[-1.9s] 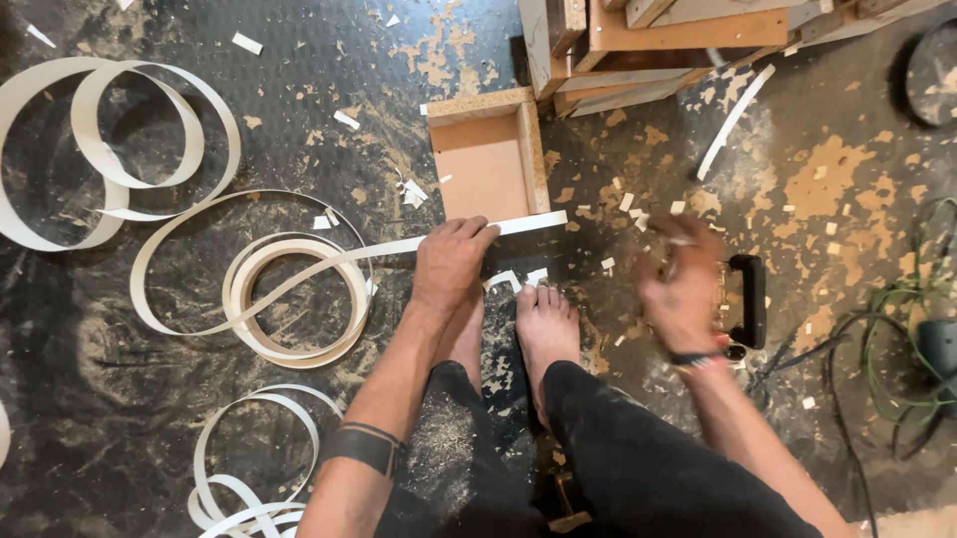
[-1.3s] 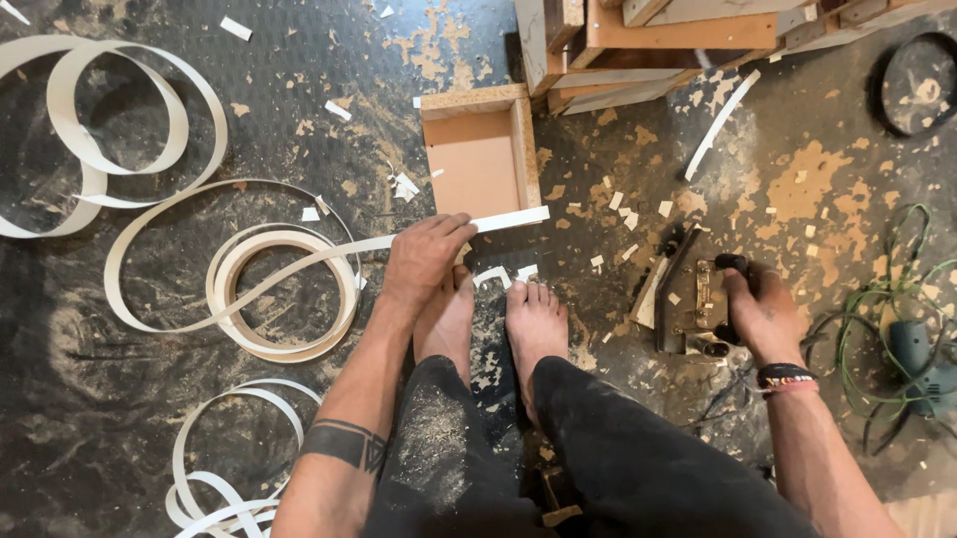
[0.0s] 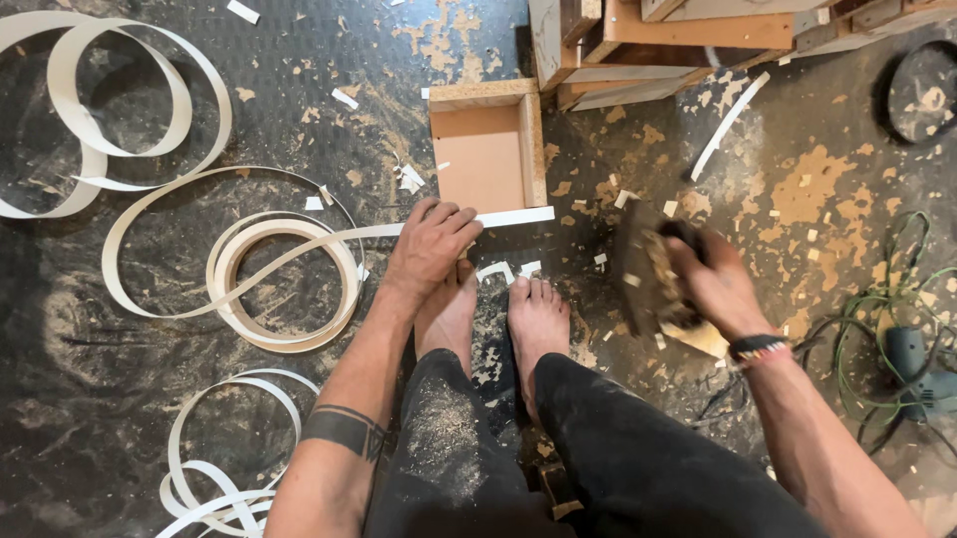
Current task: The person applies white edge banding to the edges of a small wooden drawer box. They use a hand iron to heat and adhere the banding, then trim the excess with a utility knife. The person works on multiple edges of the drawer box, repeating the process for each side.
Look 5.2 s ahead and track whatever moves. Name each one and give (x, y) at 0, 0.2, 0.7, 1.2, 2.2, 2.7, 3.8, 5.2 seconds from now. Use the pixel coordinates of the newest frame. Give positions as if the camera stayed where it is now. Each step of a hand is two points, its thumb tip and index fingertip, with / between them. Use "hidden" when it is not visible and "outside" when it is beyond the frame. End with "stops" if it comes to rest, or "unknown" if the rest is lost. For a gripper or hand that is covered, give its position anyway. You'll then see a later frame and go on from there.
small wooden drawer box: (489, 152) (489, 152) (489, 152) (489, 152) (489, 152) (489, 152) (484, 157) (476, 166)
black-handled hand iron: (658, 272) (585, 230) (510, 206) (465, 207) (465, 212) (466, 213) (699, 306) (699, 306)
left hand: (460, 242)/(475, 225) (460, 244)/(473, 228) (454, 246)/(458, 231) (428, 230)/(427, 223) (435, 244)/(446, 215) (398, 269)/(399, 237) (458, 242)/(463, 220) (458, 229)/(454, 223)
right hand: (676, 246)/(678, 237) (604, 197)/(617, 188) (511, 181)/(537, 179) (463, 189)/(489, 182) (463, 192)/(486, 182) (465, 196)/(491, 187) (676, 267)/(702, 238) (487, 167)/(502, 110)

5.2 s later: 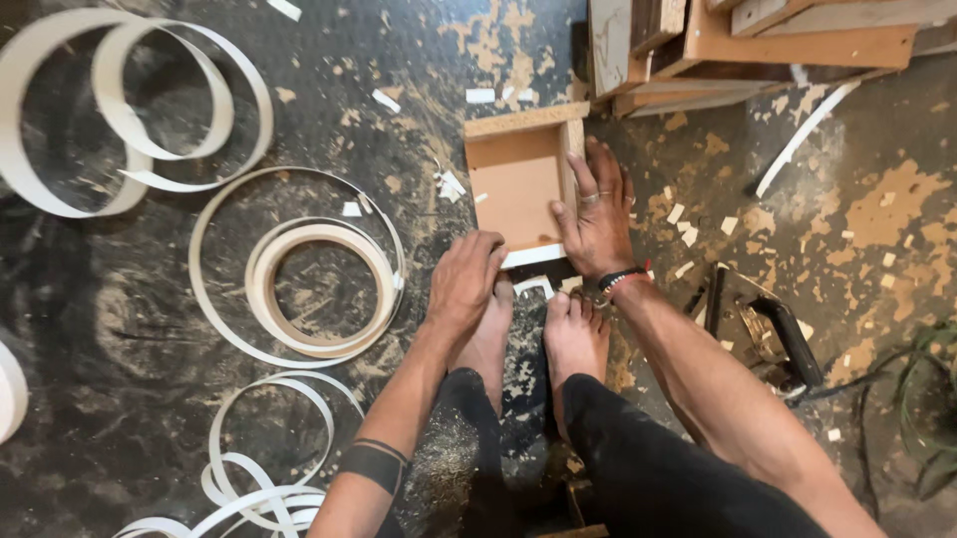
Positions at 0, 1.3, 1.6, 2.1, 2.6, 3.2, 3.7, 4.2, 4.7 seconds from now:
small wooden drawer box: (523, 182) (529, 177) (530, 188) (533, 193) (534, 193) (532, 190) (535, 192) (537, 197) (536, 186)
left hand: (502, 252)/(498, 243) (500, 271)/(490, 225) (502, 276)/(491, 226) (501, 279)/(494, 225) (500, 279)/(495, 224) (501, 279)/(494, 227) (501, 278)/(494, 225) (496, 282)/(492, 230) (502, 270)/(495, 224)
right hand: (539, 191)/(560, 131) (516, 242)/(520, 187) (548, 219)/(588, 162) (586, 241)/(584, 240) (594, 246)/(591, 250) (592, 246)/(597, 244) (593, 238)/(593, 242) (590, 240)/(586, 238) (604, 235)/(598, 226)

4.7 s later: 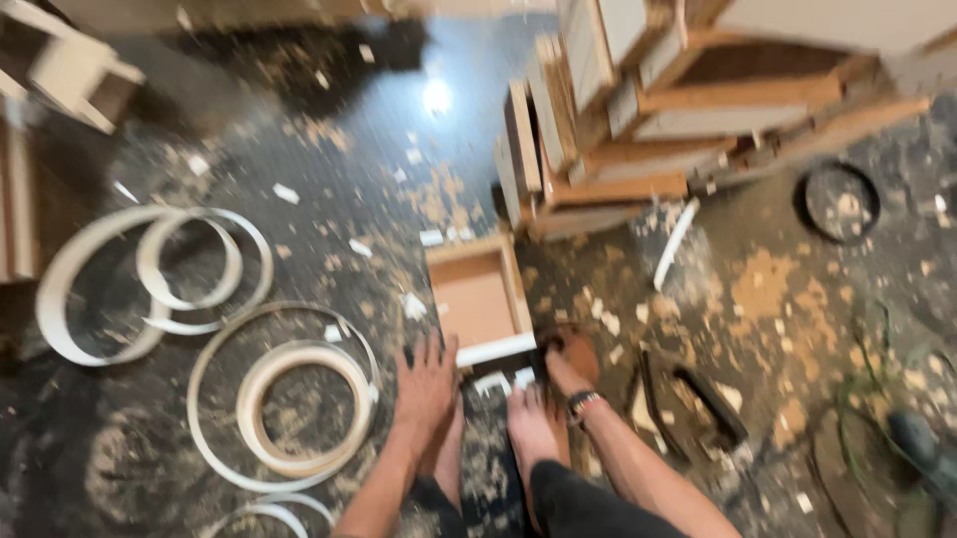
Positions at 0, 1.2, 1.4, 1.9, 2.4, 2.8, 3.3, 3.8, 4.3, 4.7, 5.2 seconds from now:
small wooden drawer box: (478, 296) (496, 317) stops
left hand: (462, 370)/(451, 331) (463, 432)/(449, 432) (459, 426)/(446, 425) (432, 426)/(417, 421) (432, 431)/(417, 423) (432, 435)/(416, 424) (430, 436)/(415, 422) (431, 432)/(418, 420) (431, 429)/(419, 419) (432, 426)/(419, 422) (434, 410)/(421, 413)
right hand: (539, 329)/(535, 323) (507, 365)/(510, 350) stops

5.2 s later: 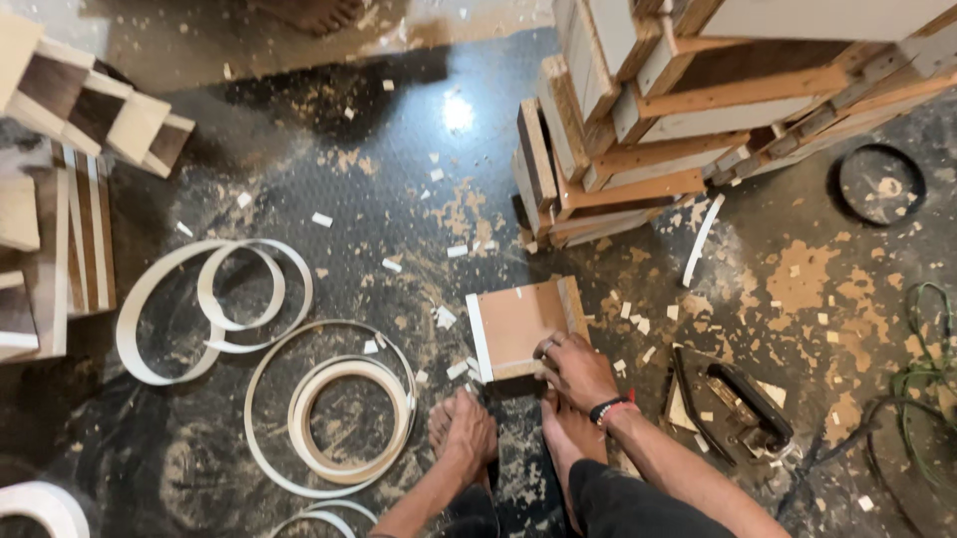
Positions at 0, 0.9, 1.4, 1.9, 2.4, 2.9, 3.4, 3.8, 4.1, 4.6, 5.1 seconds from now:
left hand: (471, 418)/(459, 421) (486, 428)/(465, 425) (486, 429)/(471, 422) (485, 435)/(459, 435) (478, 396)/(478, 385) (425, 388)/(402, 368) (390, 376)/(383, 365) (451, 374)/(455, 358) (519, 389)/(524, 373) (509, 367)/(514, 354) (512, 371)/(515, 357)
right hand: (537, 372)/(541, 357) (539, 375)/(542, 360) (540, 376)/(543, 360) (539, 377)/(542, 361) (537, 368)/(538, 355) (534, 368)/(535, 353) (536, 368)/(537, 353) (538, 353)/(536, 333) (558, 374)/(559, 362) (582, 341)/(592, 330) (588, 340)/(596, 332)

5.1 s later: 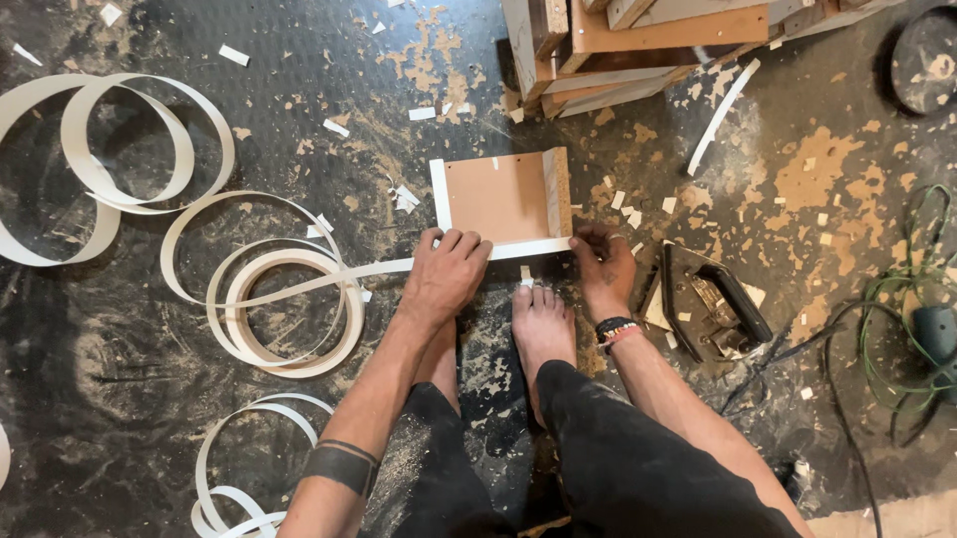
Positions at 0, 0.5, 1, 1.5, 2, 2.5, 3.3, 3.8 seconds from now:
black-handled hand iron: (710, 302) (710, 302) (663, 283) (583, 241) (484, 253) (467, 258) stops
left hand: (480, 262)/(484, 247) (477, 265)/(486, 247) (476, 264)/(487, 249) (474, 266)/(489, 248) (445, 260)/(434, 231) (436, 254)/(429, 254) (427, 281)/(441, 255) (407, 290)/(407, 273)
right hand: (570, 230)/(580, 221) (738, 264)/(752, 256) (689, 260)/(695, 259) (595, 215)/(615, 206) (483, 233)/(506, 222) (470, 237)/(495, 221) stops

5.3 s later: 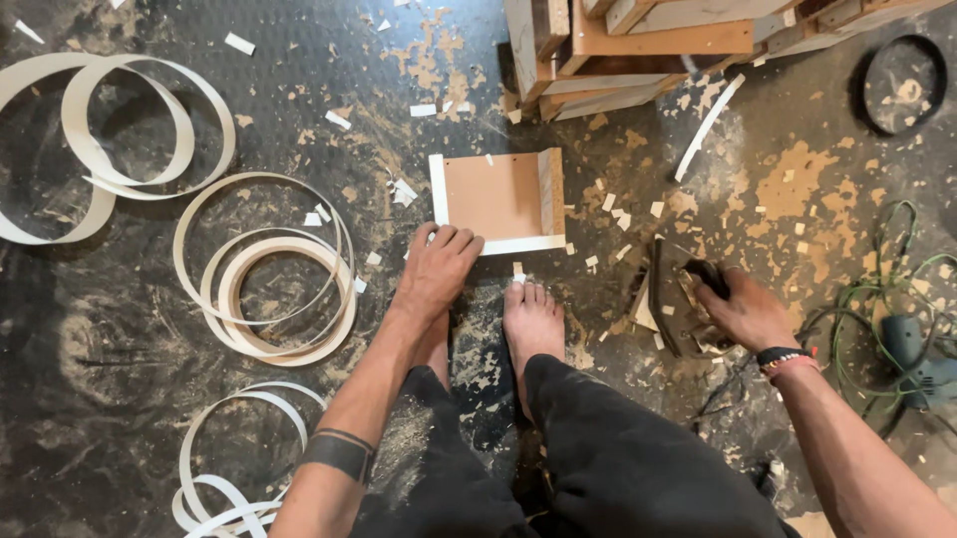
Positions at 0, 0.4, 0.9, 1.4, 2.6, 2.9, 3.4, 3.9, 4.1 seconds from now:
small wooden drawer box: (496, 202) (499, 200) (500, 200) (495, 183) (497, 183) (497, 198) (491, 186) (479, 182) (469, 176)
left hand: (462, 258)/(477, 244) (463, 255)/(477, 239) (462, 255)/(477, 240) (466, 238)/(422, 191) (473, 278)/(475, 228) (475, 276)/(478, 226) (416, 262)/(408, 233) (320, 269)/(316, 261) (390, 270)/(391, 257)
right hand: (693, 286)/(711, 278) (554, 260)/(557, 230) (548, 253)/(550, 237) (481, 219)/(480, 194) (484, 252)/(480, 202) (542, 211)/(561, 171) (517, 249)/(518, 258) (510, 246)/(505, 233) (498, 254)/(494, 220)

